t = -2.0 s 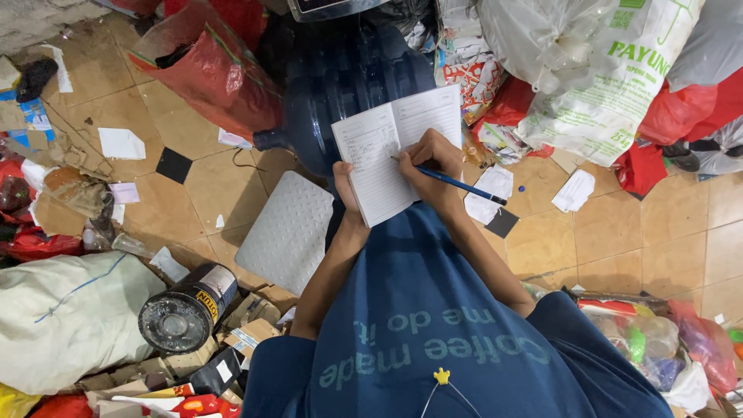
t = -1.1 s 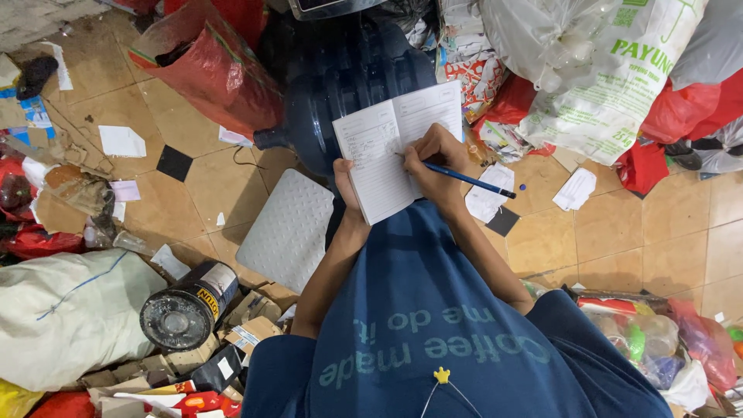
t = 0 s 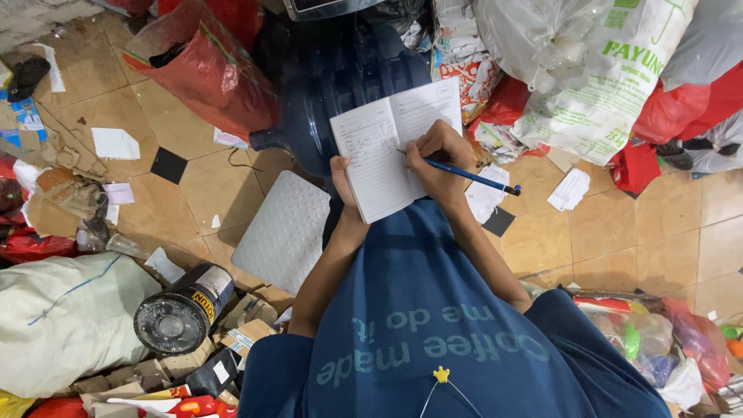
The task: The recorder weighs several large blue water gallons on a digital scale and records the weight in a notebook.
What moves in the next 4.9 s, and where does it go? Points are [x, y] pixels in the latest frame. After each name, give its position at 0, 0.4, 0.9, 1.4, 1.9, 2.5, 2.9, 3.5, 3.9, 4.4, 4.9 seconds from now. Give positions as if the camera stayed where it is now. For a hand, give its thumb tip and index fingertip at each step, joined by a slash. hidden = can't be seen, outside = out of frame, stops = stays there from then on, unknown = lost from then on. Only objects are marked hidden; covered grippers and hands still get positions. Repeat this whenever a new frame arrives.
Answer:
small notebook: [396, 147] [393, 144] [392, 144] [389, 146] [401, 158] [379, 129] [371, 60] outside hidden hidden hidden
blue pen: [464, 174] [460, 171] [460, 169] [428, 166] [401, 157] hidden hidden hidden hidden hidden hidden
blue water gallon without cap: [341, 103] [341, 103] [341, 103] [341, 103] [341, 103] [341, 103] [341, 103] [341, 103] [341, 103] [360, 117] [330, 144]
left hand: [346, 159]/[380, 132] [346, 160]/[379, 134] [346, 160]/[378, 137] [327, 149]/[375, 122] [347, 150]/[385, 132] [374, 128]/[365, 113] [359, 76]/[362, 71] outside [257, 89]/[254, 83] [274, 123]/[266, 135] [230, 202]/[231, 195]
right hand: [407, 142]/[425, 158] [401, 140]/[421, 155] [404, 137]/[422, 153] [405, 132]/[414, 133] [433, 124]/[422, 113] [390, 158]/[402, 124] [383, 96]/[390, 74] outside [449, 32]/[460, 9] [421, 91]/[432, 86] [406, 103]/[420, 80]

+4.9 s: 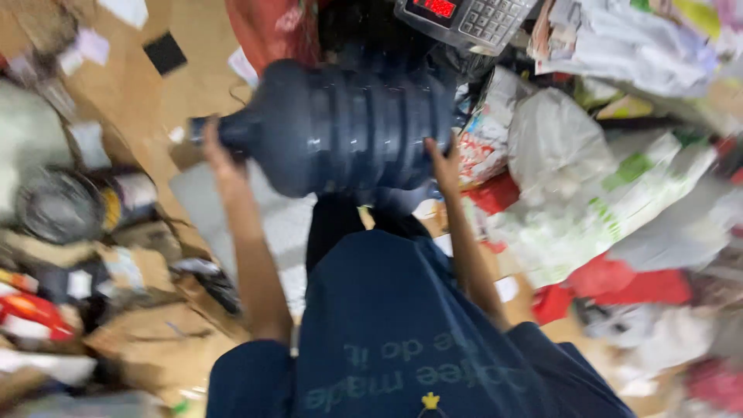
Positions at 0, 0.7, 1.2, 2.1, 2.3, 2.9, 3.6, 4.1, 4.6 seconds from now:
blue water gallon without cap: [342, 130] [259, 289] [256, 335] [264, 314] stops
blue water gallon with cap: [389, 200] [389, 200] [389, 200] [389, 200] [389, 200] [397, 187] [372, 186] [359, 202] [328, 222]
left hand: [213, 119]/[217, 115] [246, 329]/[227, 338] [238, 363]/[226, 377] [285, 312]/[274, 335] [310, 278]/[290, 284] [403, 202]/[394, 184] [344, 164]/[321, 164] [311, 181]/[293, 189] [269, 266]/[270, 276]
right hand: [428, 139]/[449, 129] [305, 258]/[296, 240] [277, 325]/[251, 318] [289, 317]/[262, 314] [316, 264]/[294, 252] [455, 210]/[466, 197] [443, 203]/[449, 205] [436, 204]/[443, 206] [394, 183]/[397, 171]

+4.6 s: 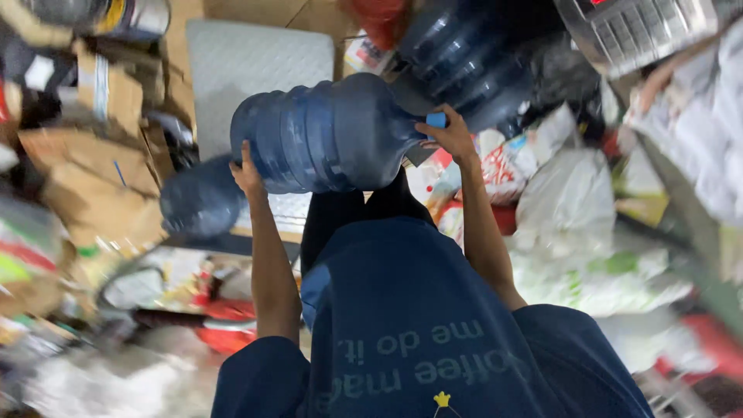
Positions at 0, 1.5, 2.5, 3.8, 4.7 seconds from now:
blue water gallon with cap: [327, 136] [272, 190] [272, 199] [272, 199] [257, 215]
blue water gallon with cap and strap: [470, 64] [470, 64] [470, 64] [319, 92] [206, 149]
left hand: [245, 142]/[240, 155] [258, 212]/[253, 214] [417, 112]/[415, 98] [336, 150]/[306, 124] [249, 197]/[233, 201]
right hand: [418, 126]/[428, 117] [267, 214]/[237, 205] [480, 159]/[504, 155] [369, 171]/[375, 160] [203, 151]/[214, 148]

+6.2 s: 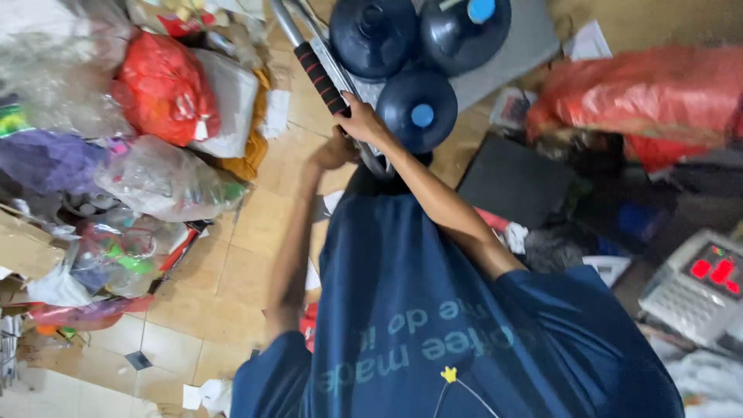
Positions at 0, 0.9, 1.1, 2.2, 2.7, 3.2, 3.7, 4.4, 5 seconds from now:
metal platform trolley: [435, 64] [440, 59] [435, 61] [377, 144] [333, 180] [296, 228] [275, 267] [231, 303] [220, 317]
left hand: [356, 146]/[339, 130] [326, 107]/[330, 96] [324, 118]/[329, 109] [266, 232]/[275, 222] [218, 257]/[221, 245] [193, 312]/[195, 300] [161, 370]/[166, 362] [115, 397]/[118, 385] outside
right hand: [332, 115]/[341, 87] [358, 159]/[380, 160] [359, 173]/[375, 168] [302, 271]/[321, 258] [249, 298]/[261, 285] [258, 349]/[261, 343] [240, 382]/[247, 378] outside outside

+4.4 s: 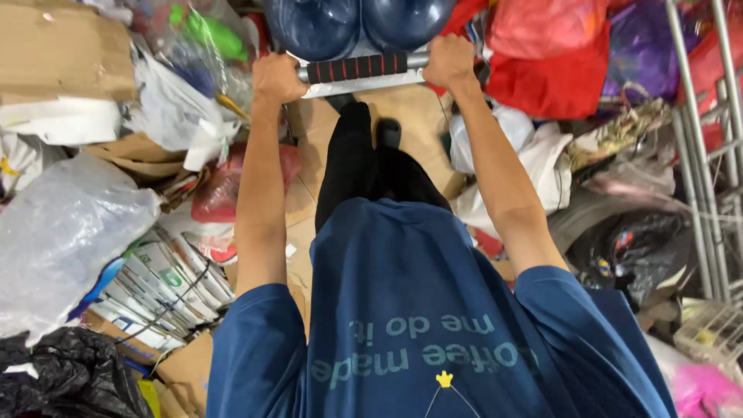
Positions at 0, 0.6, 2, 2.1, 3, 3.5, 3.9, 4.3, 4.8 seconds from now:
metal platform trolley: [360, 52] [367, 134] [354, 322] [355, 333] [349, 411] outside outside outside outside
left hand: [307, 85]/[296, 71] [327, 208]/[321, 193] [328, 369]/[327, 359] [326, 378]/[326, 369] outside outside outside outside outside
right hand: [431, 68]/[431, 56] [433, 195]/[432, 185] [412, 359]/[413, 352] [409, 369]/[410, 362] outside outside outside outside outside

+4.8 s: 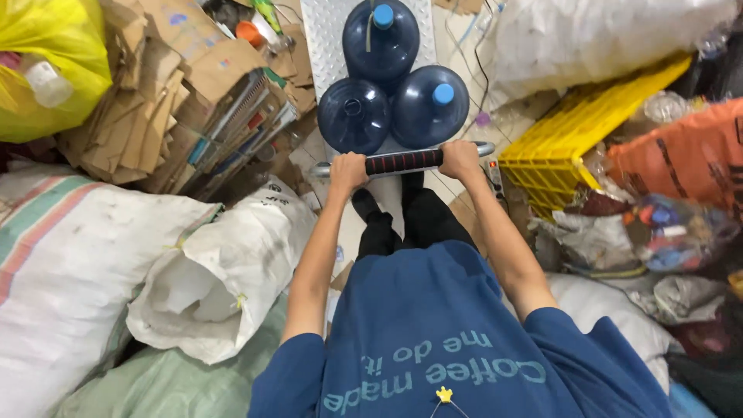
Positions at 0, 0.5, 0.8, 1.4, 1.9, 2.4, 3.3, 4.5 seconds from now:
metal platform trolley: [377, 72] [404, 149] [410, 181] [421, 277] [442, 327] [445, 367] [437, 405] [413, 245]
left hand: [362, 172]/[362, 167] [365, 237]/[364, 230] [372, 268]/[373, 260] [410, 343]/[409, 336] [425, 389]/[423, 380] outside outside [358, 304]/[357, 298]
right hand: [445, 164]/[442, 156] [443, 232]/[443, 224] [446, 257]/[448, 251] [485, 334]/[481, 327] [495, 381]/[493, 375] [497, 414]/[495, 407] outside [430, 313]/[432, 310]

